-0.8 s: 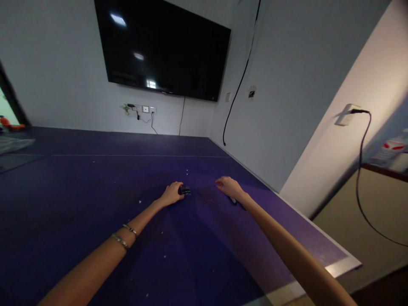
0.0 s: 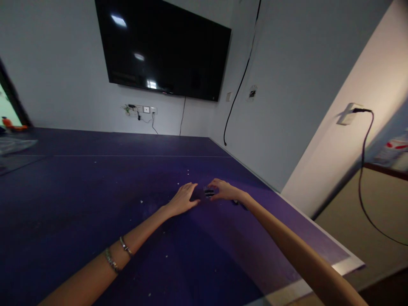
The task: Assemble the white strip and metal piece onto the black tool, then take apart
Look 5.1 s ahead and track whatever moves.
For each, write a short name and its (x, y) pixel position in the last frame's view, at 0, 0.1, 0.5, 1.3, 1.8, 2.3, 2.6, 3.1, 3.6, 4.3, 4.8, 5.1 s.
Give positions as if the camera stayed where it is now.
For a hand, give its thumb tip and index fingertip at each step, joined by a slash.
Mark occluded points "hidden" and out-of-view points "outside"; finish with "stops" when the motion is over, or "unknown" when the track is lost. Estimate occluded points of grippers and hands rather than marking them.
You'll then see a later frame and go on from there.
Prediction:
white curved strip: (244, 207) (244, 207) (244, 207) (244, 207) (244, 207) (244, 207) (244, 207) (229, 193) (235, 197) (227, 194) (228, 201) (228, 201)
black and silver razor tool: (235, 201) (235, 201) (235, 201) (235, 201) (235, 201) (235, 201) (223, 195) (228, 192) (230, 195) stops
small metal blade pack: (210, 192) (220, 186) (241, 188) (241, 190) (239, 191) (235, 194) stops
left hand: (199, 200)/(199, 185) (193, 196)/(192, 185) (179, 196)/(179, 190) (179, 196)/(179, 191) (166, 192)/(167, 188) (146, 195)/(148, 191) (148, 197)/(149, 193) (147, 197)/(148, 194) (147, 197)/(149, 193) (147, 197)/(149, 194) (146, 197)/(146, 191) (146, 199)/(146, 193)
right hand: (211, 200)/(207, 188) (221, 193)/(216, 182) (244, 193)/(239, 185) (245, 194)/(236, 186) (215, 188)/(209, 183) (228, 192)/(225, 191) (230, 197)/(229, 198) (231, 195)/(231, 197) (240, 197)/(240, 198) (233, 193)/(232, 194) (197, 196)/(198, 189) (197, 196)/(198, 190)

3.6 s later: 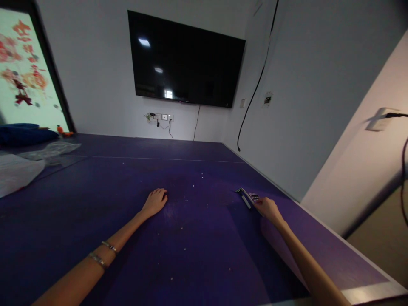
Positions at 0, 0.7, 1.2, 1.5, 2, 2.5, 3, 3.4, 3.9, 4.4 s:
white curved strip: (251, 199) (243, 195) (244, 199) stops
black and silver razor tool: (245, 199) (245, 199) (245, 199) (245, 199) (245, 199) (245, 199) (244, 197) (244, 198) (232, 190) (203, 186)
left hand: (166, 196)/(167, 193) (166, 196)/(167, 193) (165, 196)/(165, 190) (165, 197)/(165, 192) (165, 197)/(164, 192) (164, 198)/(164, 192) (164, 197)/(164, 192) (164, 197)/(164, 192) (184, 189)/(187, 189) (208, 184)/(206, 194)
right hand: (255, 203)/(255, 204) (247, 198)/(247, 199) (211, 198)/(213, 192) (211, 198)/(212, 193) (211, 199)/(212, 193) (222, 195)/(219, 192) (247, 202)/(245, 203) (250, 205)/(245, 204) (236, 196)/(233, 198) (212, 197)/(206, 195)

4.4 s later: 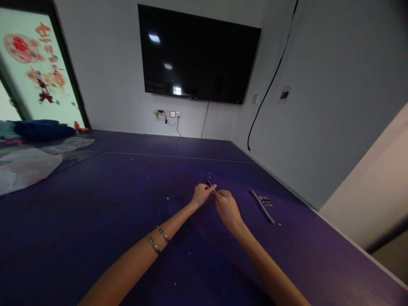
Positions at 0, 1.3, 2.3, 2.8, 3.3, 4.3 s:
white curved strip: (263, 207) (260, 203) (262, 206) (232, 200) (199, 194) (199, 198)
black and silver razor tool: (210, 187) (186, 196) stops
left hand: (215, 185)/(213, 195) (191, 192)/(186, 194) (190, 197)/(185, 200) (190, 192)/(185, 198) (190, 193)/(186, 198) (182, 187)/(181, 194)
right hand: (219, 199)/(214, 197) (259, 201)/(261, 206) (262, 209)/(266, 214) (231, 202)/(234, 209) (197, 199)/(200, 201) (248, 201)/(237, 192)

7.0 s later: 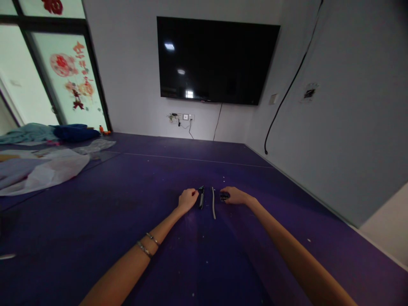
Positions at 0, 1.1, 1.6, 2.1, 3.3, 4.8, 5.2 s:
black and silver razor tool: (201, 198) (201, 198) (201, 198) (201, 198) (202, 203) (188, 191) (188, 190)
left hand: (197, 191)/(197, 198) (184, 186)/(183, 185) (181, 190)/(182, 186) (182, 190)/(182, 186) (206, 194)/(202, 195) (190, 187)/(194, 189) (189, 183)/(191, 188)
right hand: (227, 201)/(219, 194) (244, 201)/(239, 197) stops

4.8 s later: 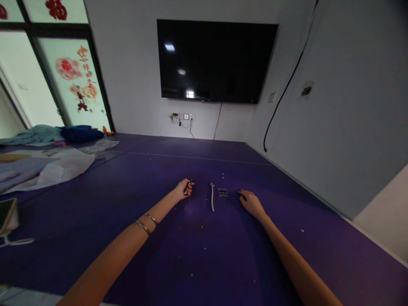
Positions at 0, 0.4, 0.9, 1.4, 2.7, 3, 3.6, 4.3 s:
black and silver razor tool: (188, 186) (188, 186) (190, 186) (190, 186) hidden (192, 182) (200, 183) (206, 178)
right hand: (242, 197)/(238, 192) (242, 196)/(238, 192) (242, 196)/(238, 192) (241, 197)/(238, 192) (242, 197)/(238, 192) (242, 197)/(238, 193) (242, 197)/(237, 193) (210, 195)/(215, 201)

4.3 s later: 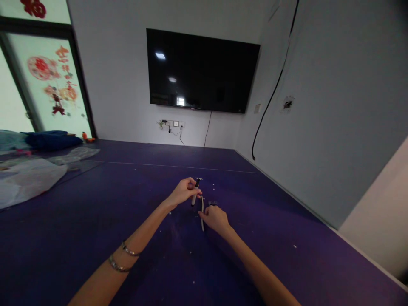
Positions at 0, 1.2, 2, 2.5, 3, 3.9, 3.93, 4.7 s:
white curved strip: (202, 212) (217, 183) (213, 187) (215, 187) (212, 189) (214, 187) (215, 186) (214, 190)
left hand: (201, 191)/(196, 186) (202, 197)/(197, 192) (205, 200)/(199, 195) stops
right hand: (201, 211)/(205, 217) (229, 186)/(223, 182) (224, 188)/(219, 185) stops

